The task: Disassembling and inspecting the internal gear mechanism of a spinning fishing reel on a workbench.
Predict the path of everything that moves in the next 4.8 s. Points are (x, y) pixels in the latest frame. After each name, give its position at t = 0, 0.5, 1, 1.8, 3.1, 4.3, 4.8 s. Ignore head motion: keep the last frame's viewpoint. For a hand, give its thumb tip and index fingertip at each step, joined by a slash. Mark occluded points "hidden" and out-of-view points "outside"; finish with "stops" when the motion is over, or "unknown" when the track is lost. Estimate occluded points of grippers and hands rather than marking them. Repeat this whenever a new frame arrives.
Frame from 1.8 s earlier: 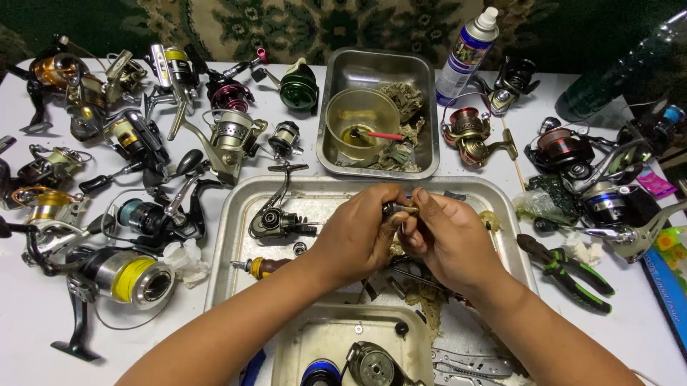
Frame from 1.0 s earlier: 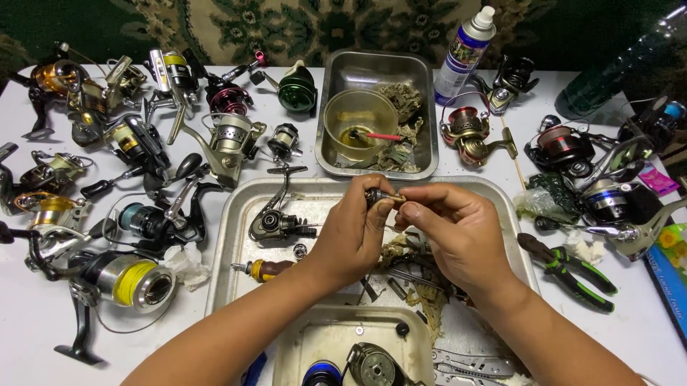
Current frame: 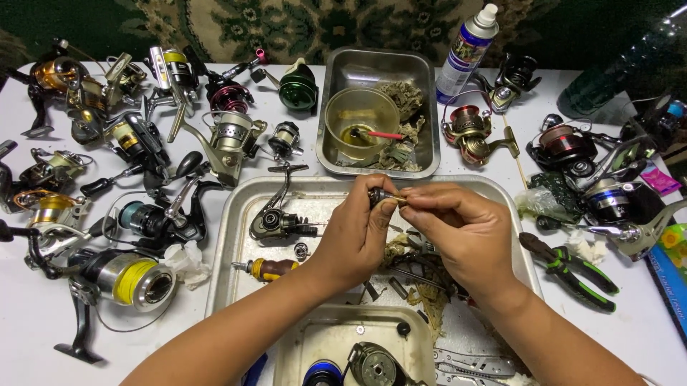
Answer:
brass pinion gear shaft: (390, 196) (387, 194) (384, 189) (389, 193) (363, 165) (370, 171) (373, 168)
steel combination wrench: (374, 198) (373, 196) (368, 190) (376, 192) (363, 235) (374, 254) (376, 257)
silver adjustable wrench: (429, 265) (429, 265) hidden hidden (436, 251) (417, 179) (407, 184)
left hand: (387, 203)/(395, 197) (386, 198)/(394, 194) (379, 189)/(393, 189) (385, 192)/(400, 194) (354, 161)/(370, 170) (360, 171)/(371, 182) (360, 174)/(377, 184)
right hand: (402, 216)/(412, 201) (401, 213)/(404, 192) (406, 207)/(404, 186) (398, 203)/(402, 192) (443, 241)/(451, 248) (429, 191)/(413, 197) (416, 196)/(406, 192)

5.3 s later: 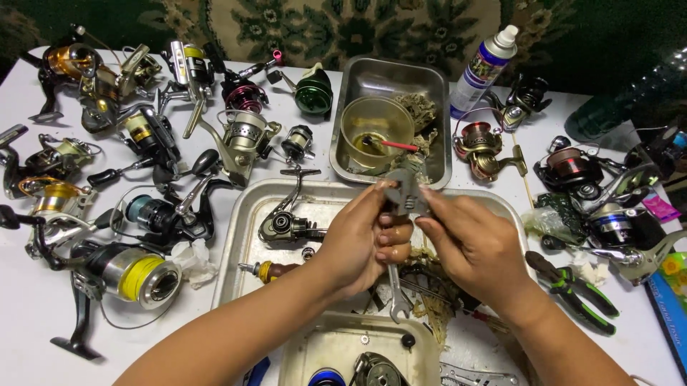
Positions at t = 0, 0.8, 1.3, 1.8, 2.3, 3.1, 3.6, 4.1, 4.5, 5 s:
steel combination wrench: (393, 273) (392, 275) (396, 276) (394, 273) (394, 279) (397, 281) (399, 281) (398, 280) (399, 287) (400, 290)
silver adjustable wrench: (423, 204) (433, 204) (488, 220) (488, 224) (500, 229) (441, 210) (440, 214) (449, 216) (449, 222) (439, 214)
left hand: (385, 186)/(397, 198) (385, 183)/(400, 196) (387, 184)/(404, 196) (386, 181)/(396, 193) (391, 184)/(405, 200) (401, 191)/(405, 213) (398, 187)/(410, 202) (395, 184)/(412, 202) (395, 180)/(408, 196) (394, 181)/(407, 202)
right hand: (417, 217)/(417, 191) (440, 231)/(437, 202) (485, 238)/(485, 218) (491, 242)/(487, 237) (503, 247)/(496, 233) (448, 232)/(446, 205) (457, 233)/(454, 212) (464, 234)/(459, 215) (490, 241)/(486, 228) (469, 248)/(465, 228)

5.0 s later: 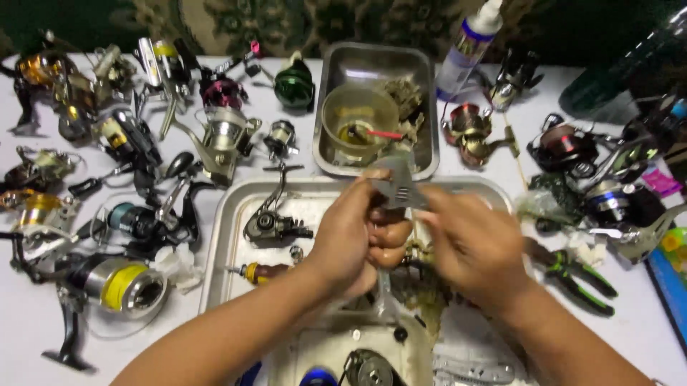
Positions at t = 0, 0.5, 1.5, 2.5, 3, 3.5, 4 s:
brass pinion gear shaft: (374, 169) (361, 163) (378, 182) (393, 186) (389, 190) (399, 204) (400, 212)
steel combination wrench: (383, 279) (363, 249) (372, 254) (364, 194) (356, 200) (358, 212) (365, 228)
silver adjustable wrench: (416, 198) (440, 224) (422, 275) stops
left hand: (373, 166)/(387, 187) (352, 158)/(359, 173) (370, 176)/(385, 184) (393, 196)/(390, 177) (393, 200)/(402, 176) (398, 211)/(407, 191) (401, 218)/(405, 206)
right hand: (454, 231)/(448, 211) (460, 220)/(463, 235) (387, 199)/(381, 182) (413, 193)/(413, 179) (409, 197)/(405, 184) (409, 203)/(402, 203) (409, 209)/(392, 205)

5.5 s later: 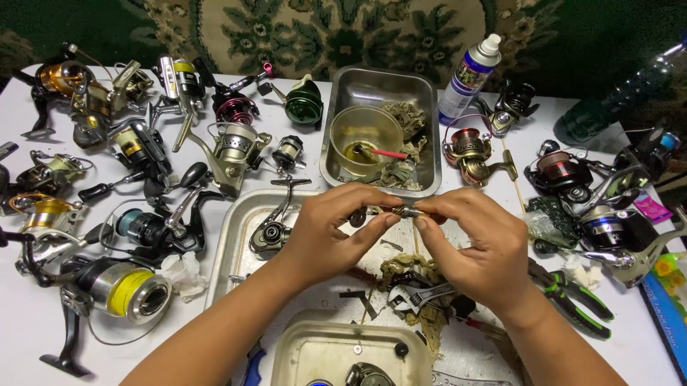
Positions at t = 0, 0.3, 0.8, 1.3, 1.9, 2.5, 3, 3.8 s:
brass pinion gear shaft: (401, 211) (401, 216) (403, 202) (403, 203) (401, 214) (404, 217) (406, 223) (408, 227)
steel combination wrench: (357, 218) (360, 222) (349, 205) (355, 206) (364, 214) (371, 229) (375, 246) (372, 287)
left hand: (394, 217)/(400, 203) (394, 219)/(400, 210) (384, 206)/(389, 202) (388, 199)/(391, 197) (381, 201)/(386, 216) (393, 218)/(402, 220) (393, 224)/(400, 215) (385, 234)/(394, 228)
right hand: (416, 212)/(415, 200) (413, 215)/(409, 207) (423, 216)/(418, 197) (423, 208)/(418, 194) (417, 221)/(412, 209) (420, 230)/(410, 222) (415, 226)/(404, 215) (413, 239)/(407, 226)

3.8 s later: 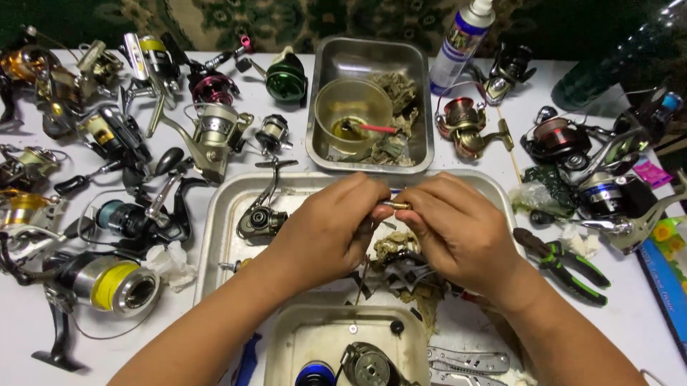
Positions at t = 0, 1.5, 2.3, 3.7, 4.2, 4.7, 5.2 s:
brass pinion gear shaft: (397, 205) (390, 203) (394, 206) (341, 142) (355, 164) (381, 190) (392, 200)
steel combination wrench: (362, 268) (350, 202) (356, 202) (431, 289) (436, 310) (430, 202) (406, 215)
left hand: (374, 213)/(383, 206) (378, 196)/(399, 203) (382, 198)/(392, 217) (326, 153)/(341, 162) (351, 169)/(357, 173) (374, 196)/(378, 190) (385, 205)/(383, 195)
right hand: (402, 217)/(395, 204) (389, 219)/(400, 194) (391, 219)/(400, 197) (450, 298)/(448, 291) (467, 316)/(456, 316) (437, 221)/(412, 207) (409, 228)/(402, 171)

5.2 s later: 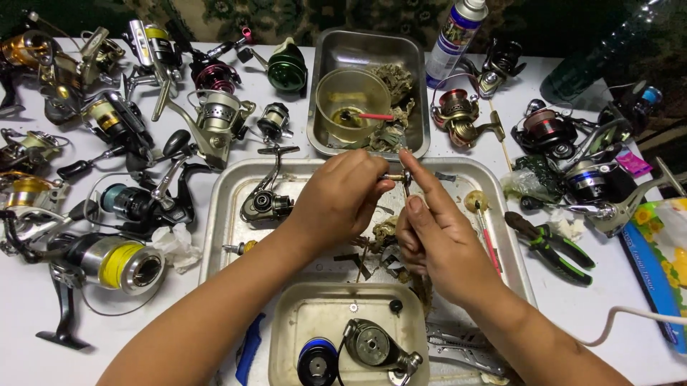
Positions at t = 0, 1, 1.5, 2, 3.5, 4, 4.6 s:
brass pinion gear shaft: (394, 177) (400, 186) (408, 186) (397, 183) (383, 161) (387, 168) (385, 179)
steel combination wrench: (407, 191) (412, 198) (412, 199) (470, 214) (417, 176) (405, 177) (436, 181)
left hand: (387, 181)/(385, 173) (396, 196)/(389, 192) (394, 186)/(390, 184) (381, 183)/(381, 183) (380, 161)/(385, 168) (378, 161)/(386, 182) (376, 161)/(371, 202)
right hand: (410, 202)/(403, 150) (416, 210)/(406, 169) (419, 207)/(399, 171) (524, 263)/(457, 229) (410, 184)/(399, 159) (400, 179)/(390, 176) (404, 186)/(401, 172)

